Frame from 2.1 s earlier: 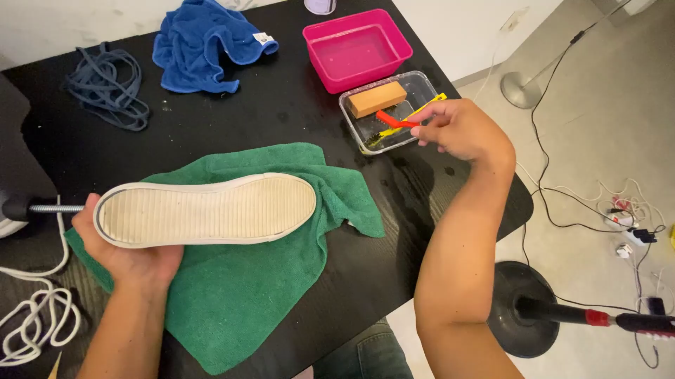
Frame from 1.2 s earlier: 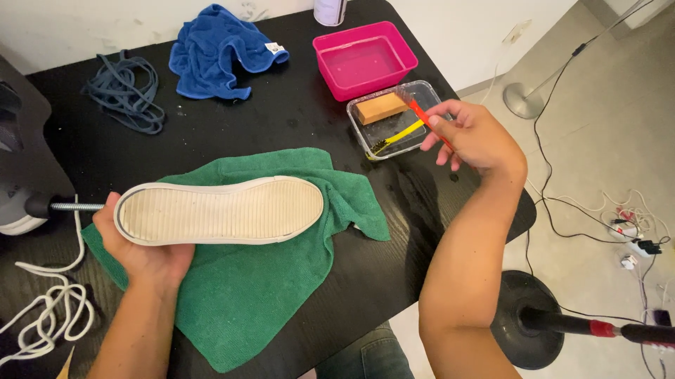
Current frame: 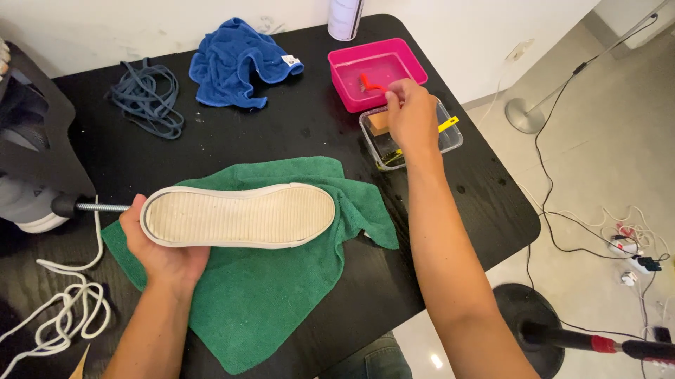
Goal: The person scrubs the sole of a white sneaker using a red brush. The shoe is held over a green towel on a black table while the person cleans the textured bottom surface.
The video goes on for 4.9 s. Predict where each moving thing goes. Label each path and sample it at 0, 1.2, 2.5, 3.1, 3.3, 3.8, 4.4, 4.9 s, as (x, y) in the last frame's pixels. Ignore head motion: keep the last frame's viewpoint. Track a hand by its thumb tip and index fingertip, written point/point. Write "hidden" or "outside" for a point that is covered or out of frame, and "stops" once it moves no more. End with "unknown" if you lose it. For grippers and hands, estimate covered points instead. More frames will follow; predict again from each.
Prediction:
white sneaker: (238, 217) (239, 216) (230, 221) (226, 222) (226, 222) (234, 219) (243, 217) (244, 220)
red brush: (388, 91) (410, 87) (214, 194) (224, 201) (225, 204) (224, 208) (229, 215) (231, 222)
left hand: (140, 199)/(180, 197) (140, 191)/(165, 202) (120, 191)/(167, 203) (111, 193)/(164, 207) (113, 190)/(162, 206) (140, 192)/(175, 201) (158, 195)/(182, 206) (158, 199)/(185, 211)
right hand: (390, 92)/(388, 91) (428, 84)/(425, 84) (241, 198)/(225, 187) (250, 213)/(223, 193) (235, 212)/(220, 195) (222, 212)/(254, 220) (210, 222)/(264, 236) (208, 228)/(267, 242)

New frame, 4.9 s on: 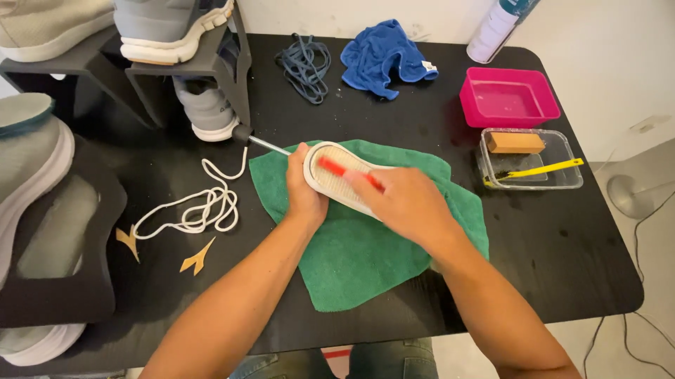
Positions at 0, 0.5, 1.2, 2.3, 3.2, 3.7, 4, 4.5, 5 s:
red brush: (365, 179) (359, 197) (374, 184) (352, 183) (355, 190) (355, 190) (360, 197) (376, 197) (375, 197)
left hand: (304, 145)/(319, 162) (301, 148)/(316, 162) (304, 145)/(316, 162) (306, 145)/(313, 163) (301, 142)/(314, 158) (302, 139)/(313, 152) (303, 139)/(311, 152) (306, 139)/(313, 157) (302, 142)/(308, 152)
right hand: (347, 177)/(386, 207) (340, 197)/(383, 225) (381, 190)/(372, 188) (350, 186)/(337, 182) (354, 190)/(337, 185) (353, 188)/(340, 187) (360, 196)/(344, 196) (372, 200)/(360, 202) (372, 203)/(362, 201)

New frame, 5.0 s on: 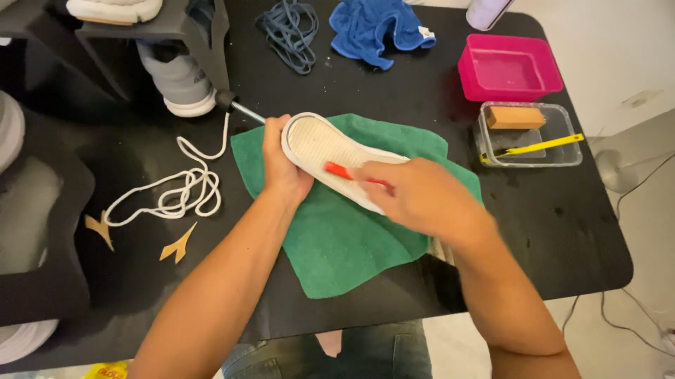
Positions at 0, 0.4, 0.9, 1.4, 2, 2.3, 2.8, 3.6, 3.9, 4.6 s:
white sneaker: (348, 161) (346, 162) (344, 172) (350, 172) (347, 168) (353, 168) (355, 169) (375, 181) (371, 199) (372, 196)
red brush: (371, 180) (355, 181) (368, 172) (380, 173) (374, 162) (379, 161) (383, 158) (396, 163) (394, 177) (401, 180)
left hand: (291, 119)/(298, 130) (291, 116)/(296, 127) (287, 116)/(290, 131) (292, 115)/(290, 134) (292, 108)/(296, 130) (298, 109)/(303, 126) (302, 110)/(307, 126) (312, 125)/(313, 169) (297, 156)/(309, 195) (334, 225)/(340, 160)
right hand: (368, 187)/(358, 185) (345, 183)/(340, 183) (346, 179)/(353, 178) (363, 176)/(367, 181) (357, 163)/(361, 169) (364, 161)/(375, 169) (370, 164)/(371, 168) (384, 167)/(376, 165) (380, 184)/(372, 180) (385, 187)/(382, 186)

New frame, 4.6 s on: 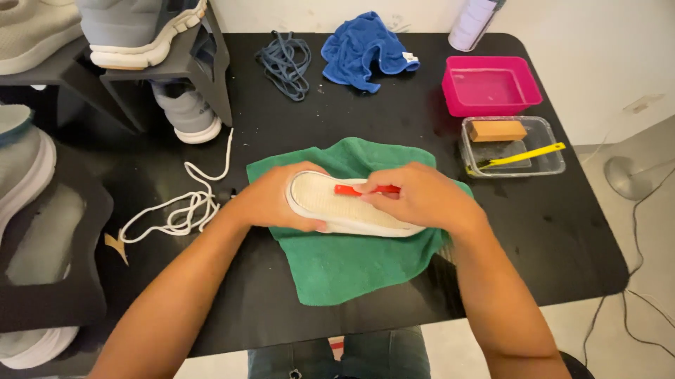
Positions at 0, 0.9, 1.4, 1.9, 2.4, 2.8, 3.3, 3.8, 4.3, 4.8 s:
red brush: (384, 189) (358, 196) (356, 204) (358, 200) (359, 194) (361, 198) (361, 204) (361, 196) (357, 198) (351, 198)
left hand: (324, 233)/(329, 174) (325, 230)/(329, 182) (325, 230)/(323, 184) (326, 230)/(324, 187) (326, 229)/(324, 187) (325, 229)/(323, 189) (326, 232)/(325, 188) stops
right hand: (369, 197)/(367, 196) (348, 202)/(342, 205) (346, 208)/(347, 215) (348, 206)/(346, 215) (348, 201)/(353, 208) (346, 200)/(349, 207) (348, 208)/(346, 212) (344, 200)/(344, 203) (338, 205)/(339, 206) (332, 206)/(332, 209)

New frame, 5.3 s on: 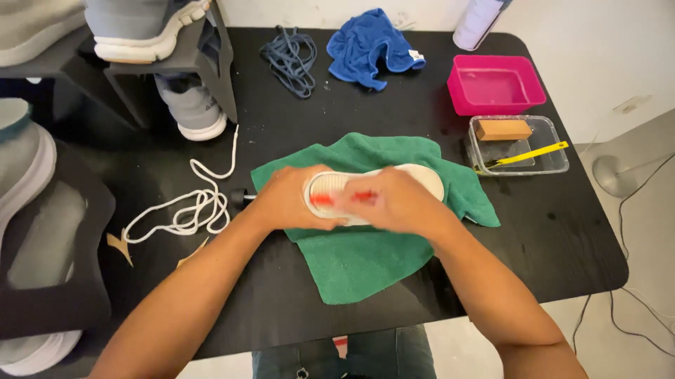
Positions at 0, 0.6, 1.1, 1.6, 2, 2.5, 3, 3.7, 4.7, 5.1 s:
red brush: (362, 196) (378, 200) (368, 196) (359, 215) (361, 207) (362, 198) (362, 212) (352, 213) (355, 200) (352, 208)
right hand: (342, 207)/(344, 207) (360, 211)/(362, 211) (351, 201)/(335, 198) (339, 214)/(343, 221) (339, 216)/(341, 221) (341, 200)/(352, 207) (346, 210)/(340, 213) (334, 212)/(342, 221) (333, 207)/(338, 209) (331, 220)/(336, 225)

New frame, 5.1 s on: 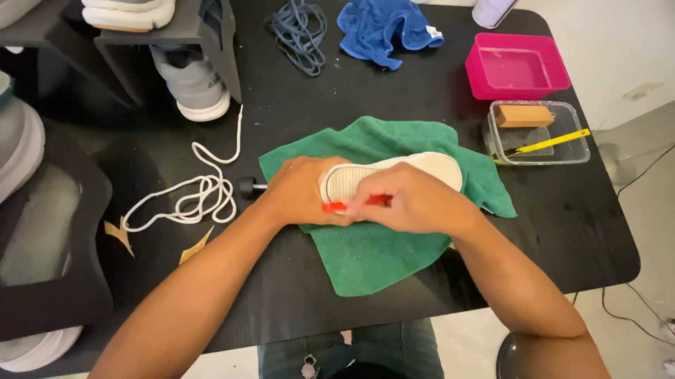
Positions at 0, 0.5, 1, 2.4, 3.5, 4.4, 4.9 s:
red brush: (373, 201) (375, 200) (380, 199) (394, 180) (389, 184) (387, 177) (386, 184)
right hand: (351, 214)/(356, 219) (353, 214)/(358, 220) (357, 210)/(358, 214) (365, 181)/(377, 187) (362, 180)/(374, 193) (358, 171)/(376, 185) (356, 183)/(362, 191)

